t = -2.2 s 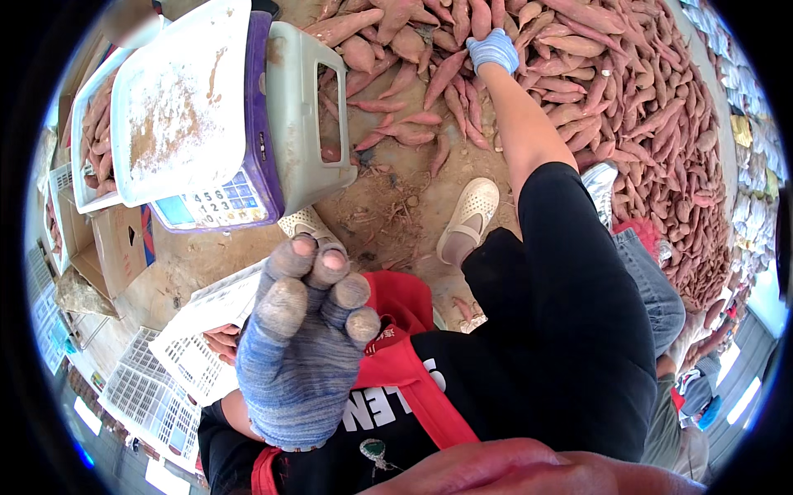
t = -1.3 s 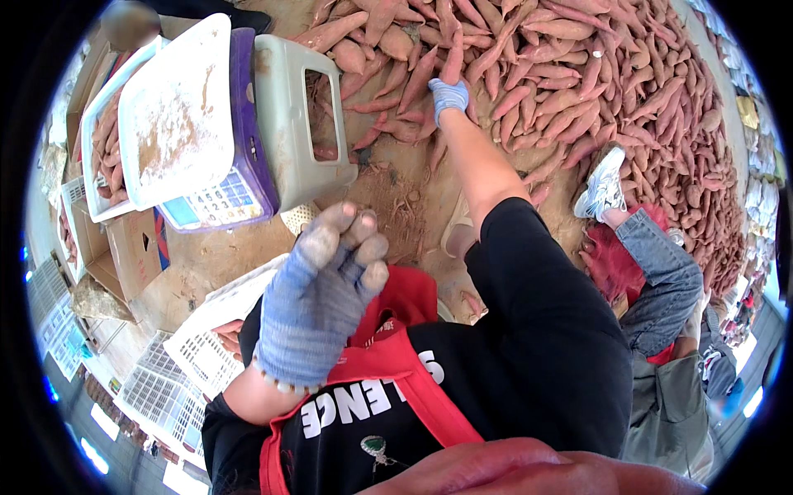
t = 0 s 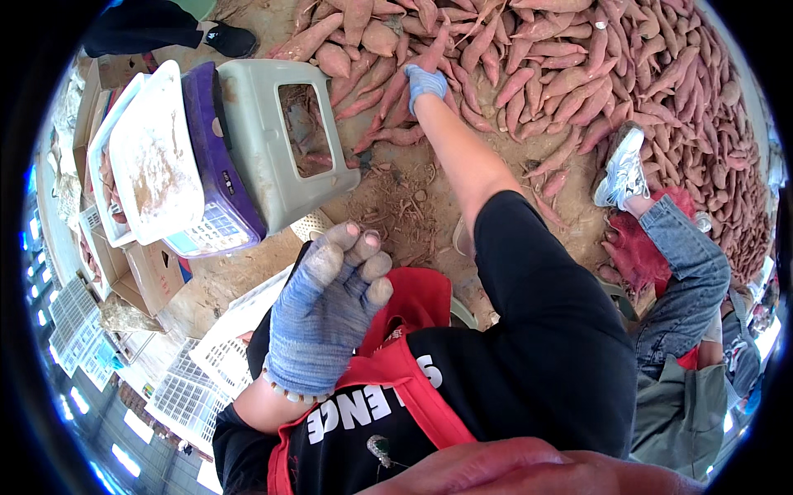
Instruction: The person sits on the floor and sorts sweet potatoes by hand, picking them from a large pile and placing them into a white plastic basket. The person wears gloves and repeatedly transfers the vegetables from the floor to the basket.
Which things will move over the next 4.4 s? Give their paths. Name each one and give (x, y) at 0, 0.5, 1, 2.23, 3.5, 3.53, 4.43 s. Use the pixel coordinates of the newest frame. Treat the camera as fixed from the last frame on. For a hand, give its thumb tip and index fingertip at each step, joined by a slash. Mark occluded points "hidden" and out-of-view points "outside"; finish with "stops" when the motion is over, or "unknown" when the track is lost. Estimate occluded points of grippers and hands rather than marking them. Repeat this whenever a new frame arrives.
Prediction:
long slender sweet potato: (432, 53) (372, 126) (365, 188) (339, 216) (333, 207) (330, 202) (305, 211)
thick tapered sweet potato: (395, 88) (327, 213) (327, 239) (303, 292) (325, 229) (324, 225) (311, 234)
tapered orange-pink sweet potato: hidden hidden (476, 49) (497, 104) (407, 231) (404, 229) (395, 238)
medium pink sweet potato: hidden hidden hidden hidden (429, 9) (429, 9) (402, 83)
left hand: (319, 258)/(344, 230) (341, 224)/(345, 194) (350, 234)/(380, 229) (360, 238)/(374, 228) (379, 259)/(377, 275) (378, 262)/(376, 278) (373, 265)/(369, 285)
right hand: (401, 68)/(413, 74) (342, 147)/(328, 142) (479, 31)/(491, 27) (496, 130)/(507, 137) (443, 20)/(449, 10) (438, 17)/(445, 7) (402, 83)/(410, 91)

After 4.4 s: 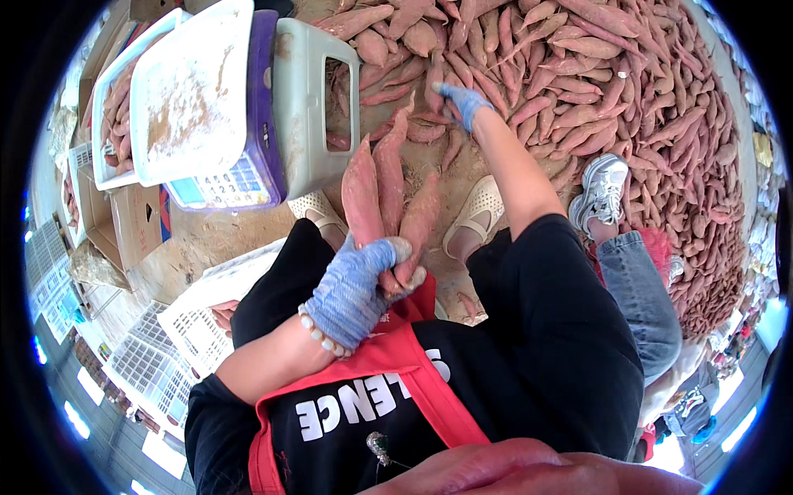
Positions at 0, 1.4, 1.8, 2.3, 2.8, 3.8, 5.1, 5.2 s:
long slender sweet potato: (390, 171) (242, 342) (246, 306) (249, 292) (261, 303) stops
medium pink sweet potato: (435, 82) (528, 152) (502, 145) (501, 146) (505, 141) (450, 146) (257, 348) (260, 338)
left hand: (400, 243)/(393, 262) (247, 310)/(253, 309) (274, 273)/(276, 270) (278, 267)/(284, 262) (265, 266)/(278, 263) (298, 287)/(309, 289) (286, 322)/(286, 318) (256, 316)/(265, 311)
right hand: (435, 82)/(439, 92) (530, 151)/(532, 135) (508, 141)/(510, 131) (504, 145)/(511, 128) (508, 141)/(516, 126) (462, 148)/(463, 126) (247, 364)/(246, 320) (257, 353)/(250, 315)

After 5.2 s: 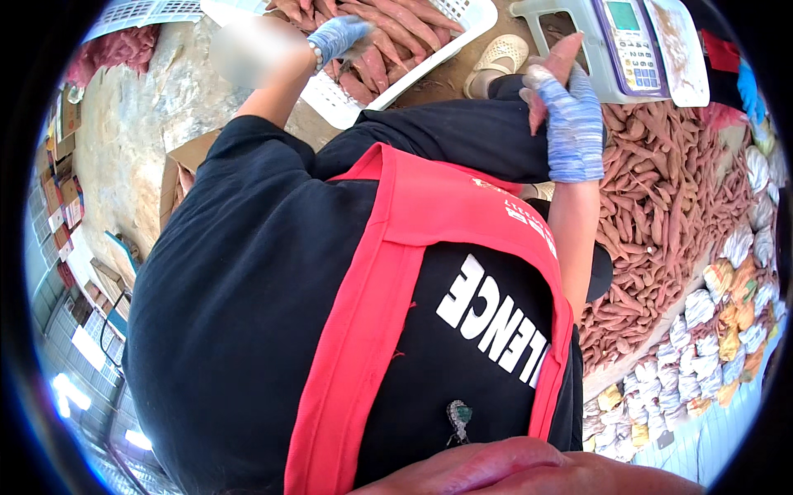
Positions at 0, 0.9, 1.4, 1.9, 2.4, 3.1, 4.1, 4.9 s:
plump pointed sweet potato: hidden hidden hidden hidden hidden hidden (607, 159) (574, 162)
left hand: (369, 23)/(373, 32) (349, 65)/(339, 58) (389, 28)/(389, 19) (427, 3)/outside (323, 60)/(325, 61) (322, 57)/(325, 57) (299, 25)/(304, 22) (609, 163)/(601, 151)
right hand: (538, 70)/(548, 55) (522, 80)/(531, 60) (667, 190)/(668, 179) (661, 233)/(662, 229) (652, 208)/(652, 204) (640, 186)/(638, 182) (629, 171)/(630, 167) (598, 159)/(590, 154)

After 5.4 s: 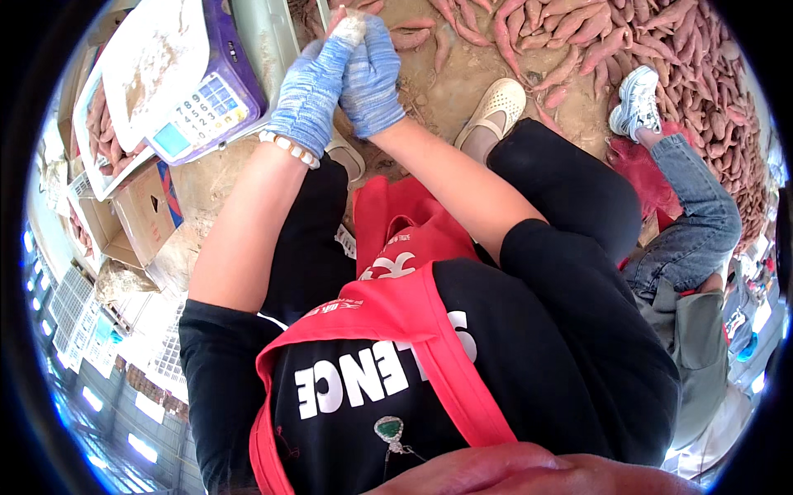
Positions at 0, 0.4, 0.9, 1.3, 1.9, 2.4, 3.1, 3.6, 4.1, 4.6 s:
plump pointed sweet potato: (339, 49) (345, 116) (315, 138) (305, 131) (306, 129) (309, 131) (351, 131) (372, 128) (342, 61) (465, 206)
small curved sweet potato: (410, 40) (410, 40) (410, 40) (410, 40) (410, 40) (398, 29) (417, 46) (421, 45) (425, 47) (556, 227)
left hand: (351, 29)/(349, 30) (337, 44)/(346, 55) (264, 68)/(324, 76) (256, 71)/(315, 75) (240, 83)/(315, 67) (251, 72)/(321, 73) (284, 64)/(364, 77) (321, 44)/(390, 67) outside/(356, 7) (511, 187)/(516, 169)
right hand: (350, 33)/(342, 26) (436, 46)/(454, 41) (442, 47)/(453, 43) (415, 28)/(416, 20) (358, 64)/(361, 55) (396, 38)/(409, 26) (440, 59)/(444, 44) (440, 60)/(446, 47) (438, 32)/(435, 36) (505, 194)/(498, 159)

